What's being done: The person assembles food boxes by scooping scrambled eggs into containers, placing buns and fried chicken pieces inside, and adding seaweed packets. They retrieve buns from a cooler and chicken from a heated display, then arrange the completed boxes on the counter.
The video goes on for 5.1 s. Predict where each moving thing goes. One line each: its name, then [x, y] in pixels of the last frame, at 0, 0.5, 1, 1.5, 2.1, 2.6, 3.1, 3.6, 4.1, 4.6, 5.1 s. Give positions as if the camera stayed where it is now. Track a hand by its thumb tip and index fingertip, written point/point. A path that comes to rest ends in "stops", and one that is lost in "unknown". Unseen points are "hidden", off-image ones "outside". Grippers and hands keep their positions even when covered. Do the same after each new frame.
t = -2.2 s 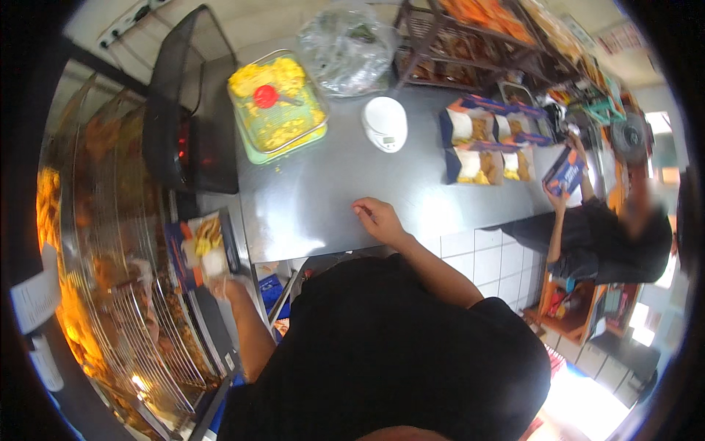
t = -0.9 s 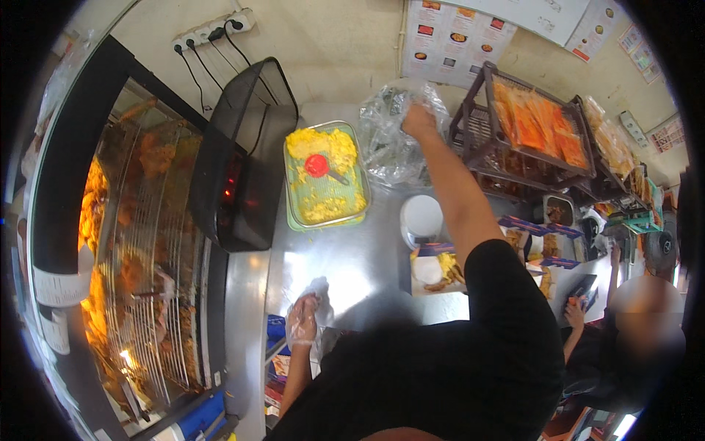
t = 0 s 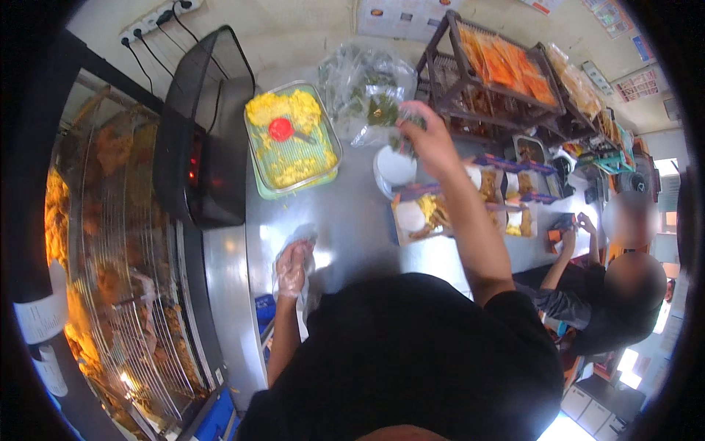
seaweed packet: hidden hidden hidden [366, 225] [474, 236] stops
seaweed packet: hidden hidden hidden hidden [374, 242] [482, 239] [518, 208] [515, 220] [515, 220] [515, 220] hidden
seaweed packet: hidden hidden hidden hidden hidden hidden hidden [350, 220] [427, 235] hidden hidden
seaweed packet: [408, 132] [350, 232] [355, 229] stops
left hand: [300, 246]/[305, 243] [330, 235]/[316, 224] [321, 238]/[314, 237] [318, 236]/[307, 234] [375, 250]/[372, 245] [450, 242]/[444, 233] [509, 226]/[507, 210] [358, 224]/[342, 215] [418, 228]/[415, 220] [325, 257]/[302, 255] [298, 358]/[304, 347]
right hand: [395, 128]/[393, 111] [380, 235]/[388, 209] [353, 252]/[353, 231] [381, 235]/[383, 225] [452, 262]/[459, 242] [519, 246]/[522, 237] [541, 213]/[545, 205] [557, 212]/[560, 203] [452, 245]/[454, 231] [525, 194]/[530, 181] [362, 345]/[343, 338]

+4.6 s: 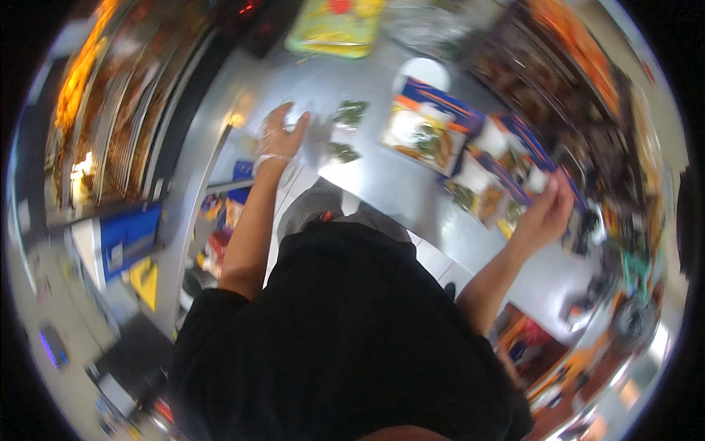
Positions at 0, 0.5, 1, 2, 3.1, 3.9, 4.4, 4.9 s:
blue and orange katsu box: hidden hidden hidden [199, 181] [180, 271] [203, 157] [194, 167] [199, 223]
left hand: [307, 118]/[289, 109] [230, 213]/[243, 209] [287, 317]/[291, 312] [361, 295]/[369, 292] [199, 281]/[194, 278] [210, 182]/[209, 183] [206, 197]/[200, 189] [210, 207]/[211, 196]
right hand: [541, 176]/[554, 169] [280, 217]/[267, 197] [273, 231]/[269, 228] [196, 174]/[200, 166] [196, 265]/[185, 262] [222, 161]/[221, 144] [208, 187]/[202, 158] [203, 215]/[186, 201]

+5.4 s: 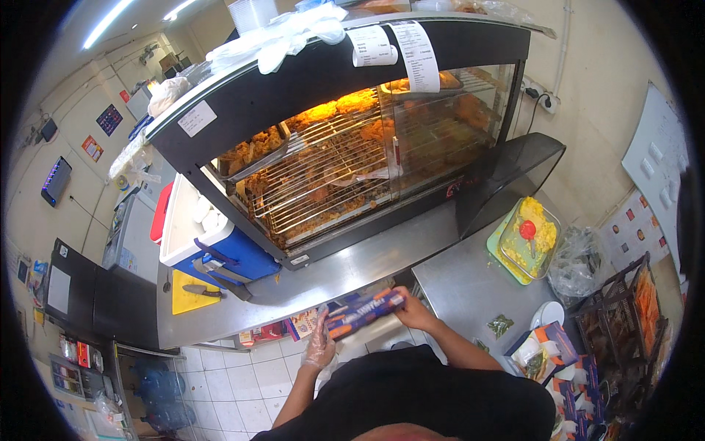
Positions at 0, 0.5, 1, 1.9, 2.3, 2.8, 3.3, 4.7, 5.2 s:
blue and orange katsu box: [365, 316] [350, 320] [341, 263] stops
white wrapped bun: hidden hidden hidden [208, 214] [239, 275] [327, 274] hidden hidden hidden
left hand: [335, 335]/[325, 311] [316, 329]/[315, 311] [288, 304]/[290, 295] [262, 319]/[270, 312] [302, 309]/[309, 300] [326, 284]/[323, 281] [333, 258]/[320, 253] [313, 171]/[327, 161] [344, 146]/[343, 142]
right hand: [390, 311]/[392, 295] [387, 300]/[375, 289] [362, 257]/[373, 243] [213, 222]/[213, 202] [256, 297]/[249, 274] [328, 271]/[336, 259] [337, 273]/[339, 265] [394, 281]/[395, 277] [361, 269]/[362, 263]

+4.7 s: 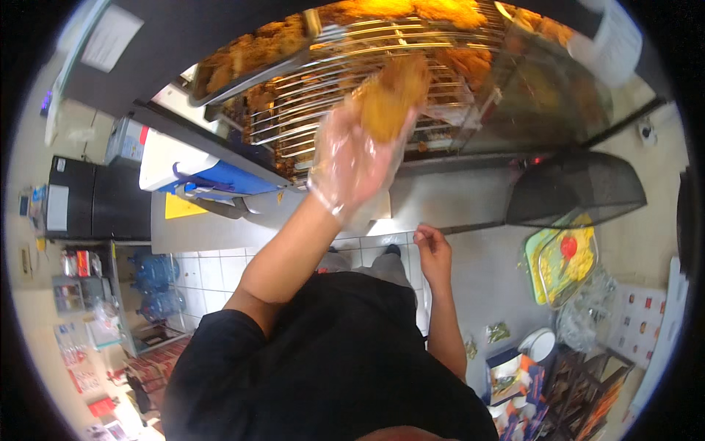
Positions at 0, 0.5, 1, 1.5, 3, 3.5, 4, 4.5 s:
fried chicken cutlet: [391, 97] [418, 72] [410, 53] [401, 35] [182, 192] stops
left hand: [355, 90]/[381, 75] [419, 65]/[417, 53] [431, 24]/[423, 8] [424, 71]/[420, 50] [188, 175]/[191, 161] [201, 175]/[211, 159] [205, 173]/[215, 158] [209, 170]/[219, 156]
right hand: [418, 236]/[420, 229] [384, 216]/[387, 207] [406, 246]/[407, 237] [422, 226]/[422, 218] [204, 209]/[215, 209] [209, 210]/[219, 211] [211, 208]/[222, 211] [212, 202]/[223, 203]

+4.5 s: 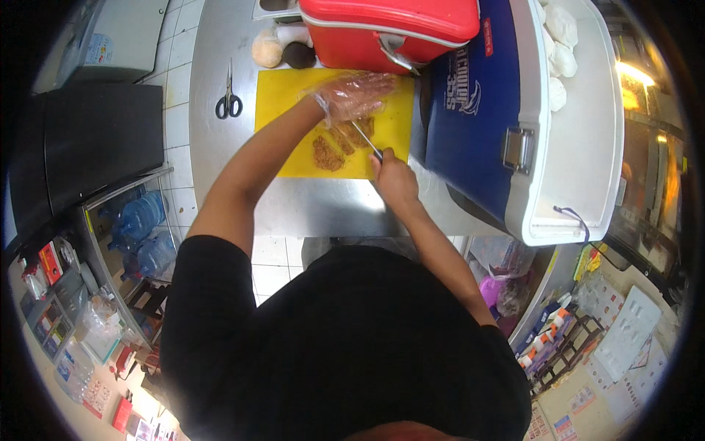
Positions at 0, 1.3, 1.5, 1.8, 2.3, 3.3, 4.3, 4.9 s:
blue and orange katsu box: [548, 211] [548, 211] [548, 211] [548, 211] [548, 211] [548, 211] [536, 214] [523, 319]
white wrapped bun: [536, 207] [536, 207] [536, 207] [536, 207] [536, 207] [536, 207] [530, 213] [516, 304]
fried chicken cutlet: [343, 143] [339, 136] [360, 126] [381, 148] [505, 257] [568, 230] [554, 241] [520, 326]
black-handled kitchen knife: [367, 140] [403, 171] [396, 180] [465, 238] [555, 320] [544, 269] hidden hidden
left hand: [379, 109]/[391, 88] [314, 176]/[338, 126] [355, 153]/[369, 112] [381, 154]/[365, 118] [491, 256]/[491, 224] [505, 258]/[507, 252] [537, 177]/[538, 158] [528, 300]/[529, 293]
right hand: [372, 160]/[387, 163] [394, 188]/[395, 191] [369, 174]/[369, 178] [371, 188]/[372, 192] [485, 276]/[480, 276] [469, 216]/[471, 208] [530, 280]/[528, 278] [510, 332]/[505, 326]

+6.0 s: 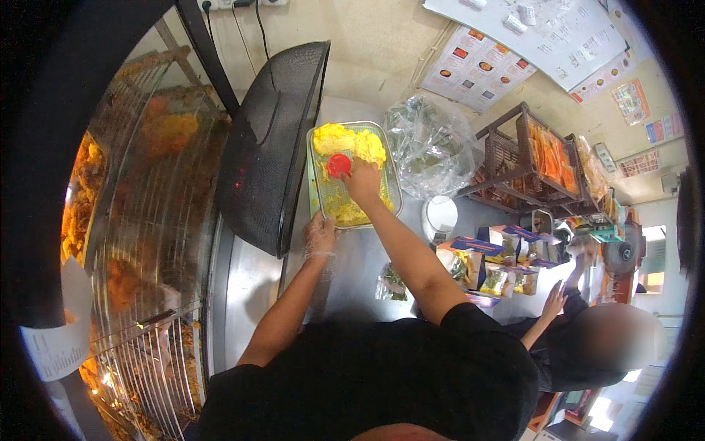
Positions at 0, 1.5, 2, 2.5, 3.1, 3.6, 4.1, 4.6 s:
red scoop: [339, 166] [342, 149] [357, 140] [343, 150] [342, 204] [339, 156] [341, 201] [356, 196]
left hand: [334, 216]/[332, 209] [329, 217]/[326, 204] [328, 213]/[325, 200] [327, 212]/[325, 200] [329, 206]/[326, 196] [328, 207]/[327, 199] [327, 206]/[324, 200] [340, 202]/[333, 207]
right hand: [343, 177]/[354, 171] [350, 154]/[351, 145] [355, 151]/[359, 142] [355, 165]/[351, 151] [357, 203]/[348, 191] [352, 164]/[350, 152] [348, 212]/[355, 209] [363, 197]/[364, 204]

